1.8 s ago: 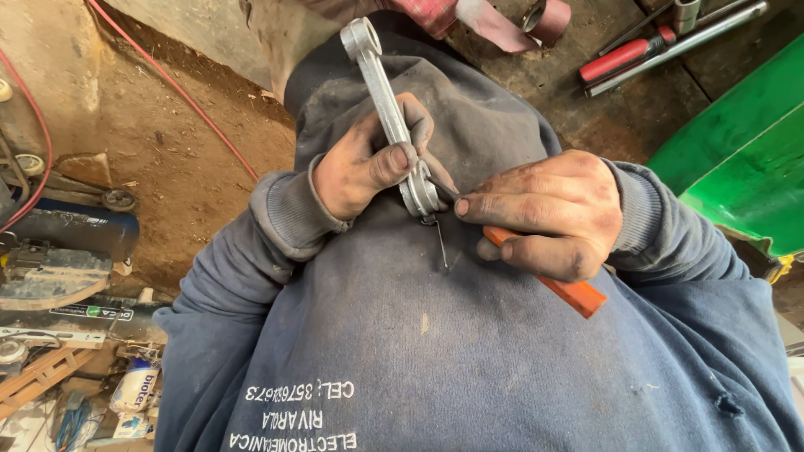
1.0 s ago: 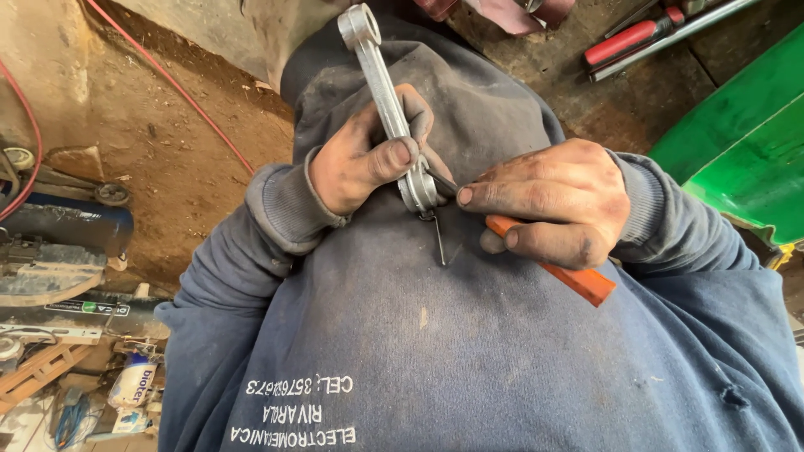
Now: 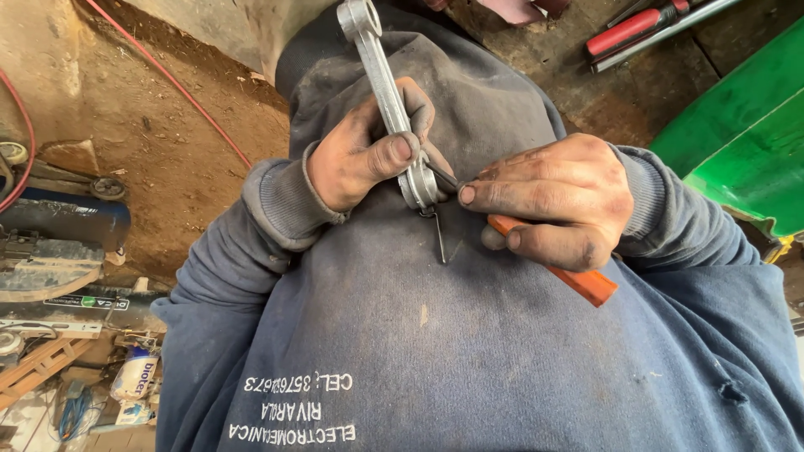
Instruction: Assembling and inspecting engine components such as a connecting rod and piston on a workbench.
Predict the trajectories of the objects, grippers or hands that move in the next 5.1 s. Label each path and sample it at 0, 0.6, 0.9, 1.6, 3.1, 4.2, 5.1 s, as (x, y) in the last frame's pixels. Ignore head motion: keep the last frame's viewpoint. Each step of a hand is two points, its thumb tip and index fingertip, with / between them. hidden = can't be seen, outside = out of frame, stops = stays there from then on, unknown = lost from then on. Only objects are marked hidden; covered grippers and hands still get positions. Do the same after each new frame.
left hand: (406, 152)/(418, 136) (405, 148)/(418, 137) (401, 149)/(418, 137) (402, 146)/(418, 135) (418, 150)/(419, 134) (426, 159)/(426, 134) (429, 160)/(426, 136)

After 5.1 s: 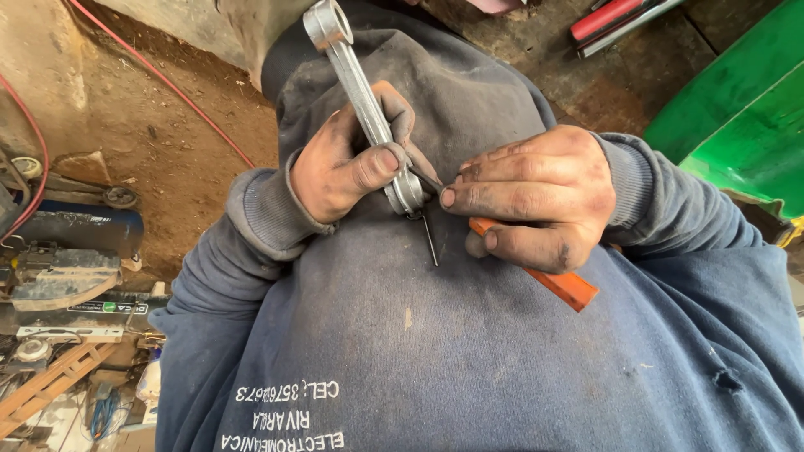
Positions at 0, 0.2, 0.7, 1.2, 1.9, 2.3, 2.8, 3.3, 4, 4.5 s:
silver connecting rod: (368, 109) (370, 109) (369, 108) (368, 108) (364, 109) (365, 110) (370, 111) (356, 135) (358, 127) outside
orange-handled file: (498, 236) (498, 236) (499, 233) (496, 234) (493, 235) (494, 237) (494, 236) (594, 208) outside outside
reddish sandpaper strip: (496, 5) (496, 5) (496, 5) (496, 5) (496, 5) (496, 5) (496, 5) (496, 5) (496, 5) (544, 4)
left hand: (393, 165)/(399, 138) (394, 165)/(400, 138) (394, 166)/(401, 137) (391, 163)/(400, 137) (391, 163)/(395, 139) (392, 163)/(398, 138) (397, 165)/(396, 149) (383, 200)/(404, 163) (418, 207)/(421, 97) (454, 62)/outside
right hand: (471, 237)/(490, 225) (471, 238)/(494, 223) (473, 236)/(496, 222) (471, 232)/(492, 224) (467, 234)/(489, 223) (465, 231)/(487, 228) (470, 241)/(491, 226) (551, 239)/(587, 202) outside (534, 1)/outside

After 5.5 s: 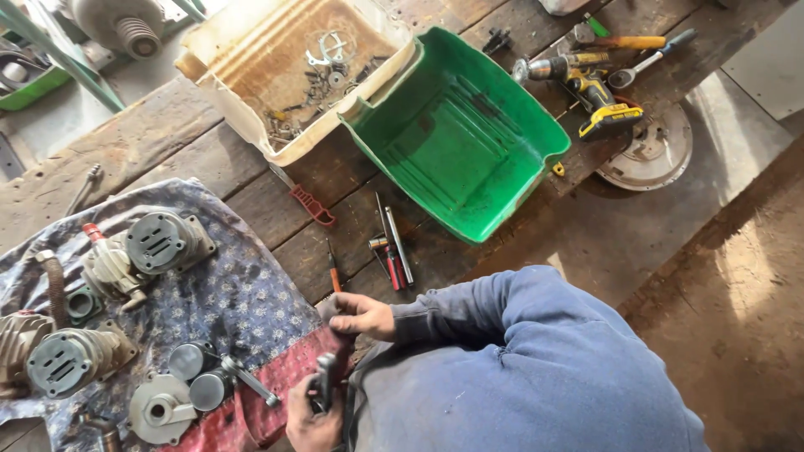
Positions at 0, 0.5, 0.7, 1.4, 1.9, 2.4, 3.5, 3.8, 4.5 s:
silver connecting rod: (323, 383) (329, 393) (338, 390) (287, 398) (274, 385) (302, 386) (281, 369) (238, 371) (249, 352)
reddish sandpaper strip: (334, 314) (375, 366) (323, 351) (327, 359) (316, 375) (345, 391) (306, 372) (308, 388) (304, 376)
left hand: (335, 386)/(312, 374) (340, 393)/(327, 376) (345, 391)/(332, 377) (294, 400)/(303, 381) (286, 388)/(296, 378) (311, 383)/(295, 379) (290, 371)/(275, 364) (256, 377)/(245, 376) (257, 358)/(242, 356)
right hand: (335, 323)/(332, 321) (328, 326)/(349, 384) (323, 374)/(322, 364) (333, 357)/(320, 355) (327, 378)/(315, 375) (321, 388)/(326, 389) (303, 388)/(291, 385) (281, 379)/(271, 371) (280, 371)/(294, 365)

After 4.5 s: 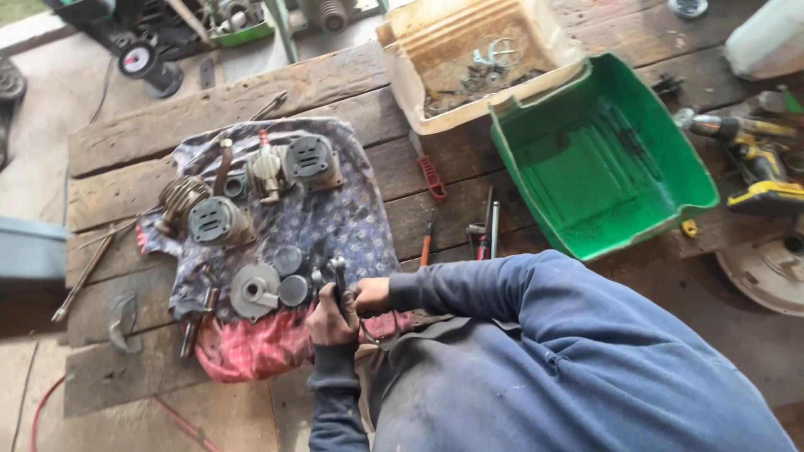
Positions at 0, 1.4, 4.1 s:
silver connecting rod: (340, 284) (346, 306) hidden
reddish sandpaper strip: (368, 330) (391, 346) hidden
left hand: (345, 292)/(334, 285) (351, 299)/(346, 296) unknown
right hand: (351, 316)/(364, 317) (355, 327)/(368, 337) unknown

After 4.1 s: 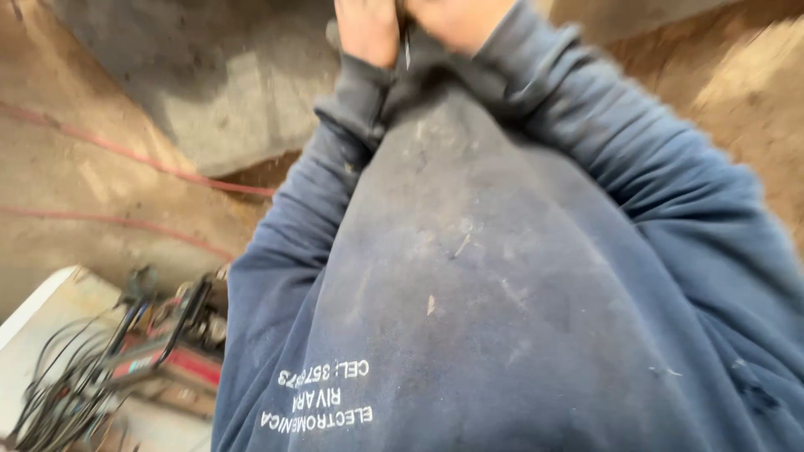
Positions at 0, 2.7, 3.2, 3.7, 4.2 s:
silver connecting rod: hidden (421, 13) (423, 1) outside outside

